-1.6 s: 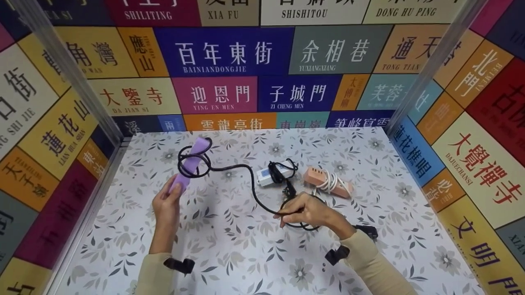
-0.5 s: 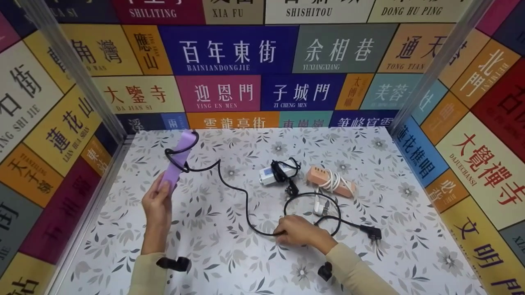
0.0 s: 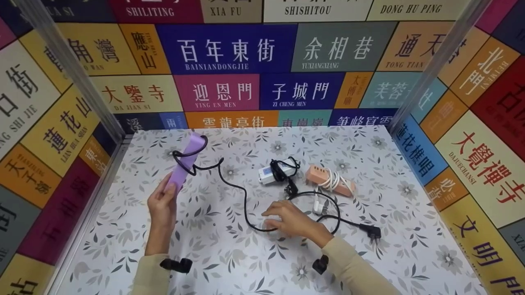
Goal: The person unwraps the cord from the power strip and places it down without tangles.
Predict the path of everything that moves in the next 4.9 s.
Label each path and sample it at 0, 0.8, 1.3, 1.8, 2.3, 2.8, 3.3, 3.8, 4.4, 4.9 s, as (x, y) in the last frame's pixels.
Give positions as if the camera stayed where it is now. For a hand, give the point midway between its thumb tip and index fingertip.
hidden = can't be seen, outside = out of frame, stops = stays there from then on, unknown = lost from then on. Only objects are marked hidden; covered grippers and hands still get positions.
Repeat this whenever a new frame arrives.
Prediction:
purple power strip with black cord: (185, 163) (201, 169) (202, 170) (202, 171) (201, 170) (206, 174) (209, 175) (201, 171) (191, 166) (198, 170)
left hand: (180, 174) (194, 178) (195, 178) (195, 179) (193, 180) (197, 184) (199, 183) (192, 182) (186, 178) (191, 180)
right hand: (268, 215) (242, 166) (239, 168) (244, 166) (246, 162) (245, 150) (252, 142) (262, 183) (274, 203) (285, 209)

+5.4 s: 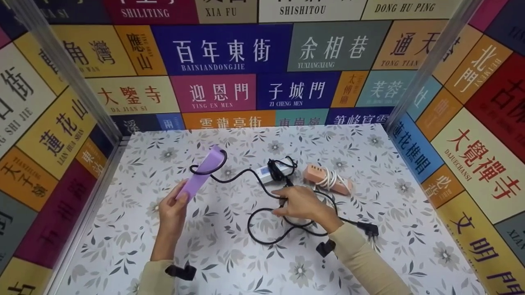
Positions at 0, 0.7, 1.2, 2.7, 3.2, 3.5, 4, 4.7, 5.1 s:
purple power strip with black cord: (201, 174) (206, 177) (210, 185) (168, 191) (165, 201) (165, 203) (166, 205) stops
left hand: (194, 182) (197, 185) (199, 190) (164, 199) (159, 207) (159, 210) (163, 215) (178, 204) (215, 192)
right hand: (277, 199) (267, 182) (262, 157) (296, 223) (285, 237) (280, 234) (283, 231) (287, 216) (299, 193)

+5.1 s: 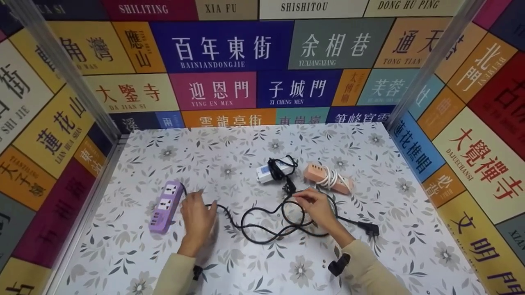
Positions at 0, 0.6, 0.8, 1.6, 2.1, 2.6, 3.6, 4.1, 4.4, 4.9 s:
white and blue power strip with black cord: (275, 170) (275, 170) (275, 170) (278, 169) (275, 172) (272, 171) (260, 165) (262, 173) (253, 166) (240, 158)
left hand: (215, 192) (255, 176) (262, 170) (273, 165) (273, 174) (271, 174) (259, 168) (260, 174) (250, 169) (236, 164)
right hand: (299, 193) (302, 175) (301, 172) (295, 179) (293, 184) (292, 187) (304, 158) (305, 152) (308, 168) (319, 190)

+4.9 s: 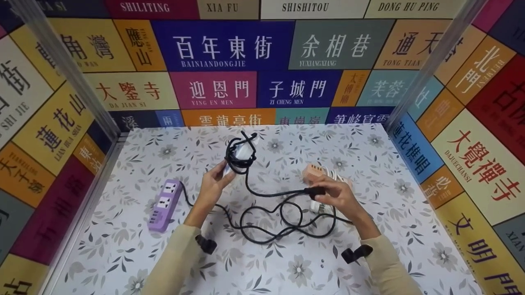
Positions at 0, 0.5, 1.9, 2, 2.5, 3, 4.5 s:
white and blue power strip with black cord: (240, 156) (232, 152) (238, 158) (238, 157) (238, 157) (239, 158) (210, 157)
left hand: (236, 163) (229, 162) (235, 165) (234, 165) (234, 165) (234, 166) (207, 163)
right hand: (318, 190) (324, 214) (285, 202) (279, 205) (282, 212) (298, 180) (325, 198)

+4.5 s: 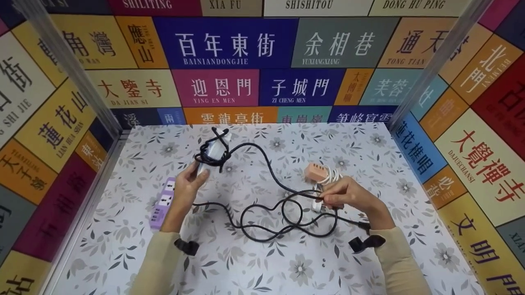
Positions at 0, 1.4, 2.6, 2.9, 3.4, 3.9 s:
white and blue power strip with black cord: (212, 156) (206, 156) (213, 157) (214, 156) (218, 156) (225, 159)
left hand: (209, 161) (203, 165) (209, 167) (210, 166) (214, 166) (221, 167)
right hand: (327, 197) (340, 221) (276, 177) (269, 175) (269, 171) (274, 156)

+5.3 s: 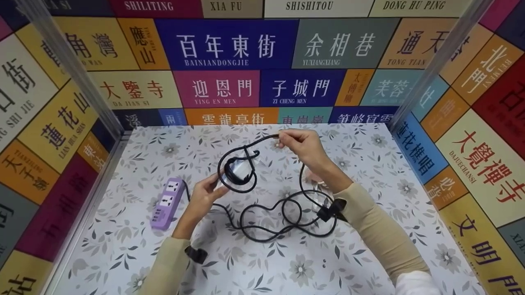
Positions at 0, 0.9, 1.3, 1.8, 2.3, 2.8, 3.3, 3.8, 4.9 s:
white and blue power strip with black cord: (235, 171) (201, 156) (198, 153) (205, 157) (213, 156) (213, 158) (215, 158) (213, 159) (222, 169)
left hand: (232, 175) (201, 165) (197, 165) (204, 168) (209, 169) (210, 169) (210, 170) (208, 171) (216, 176)
right hand: (283, 133) (317, 180) (329, 201) (332, 229) (330, 222) (305, 198) (278, 214) (281, 197) (298, 152)

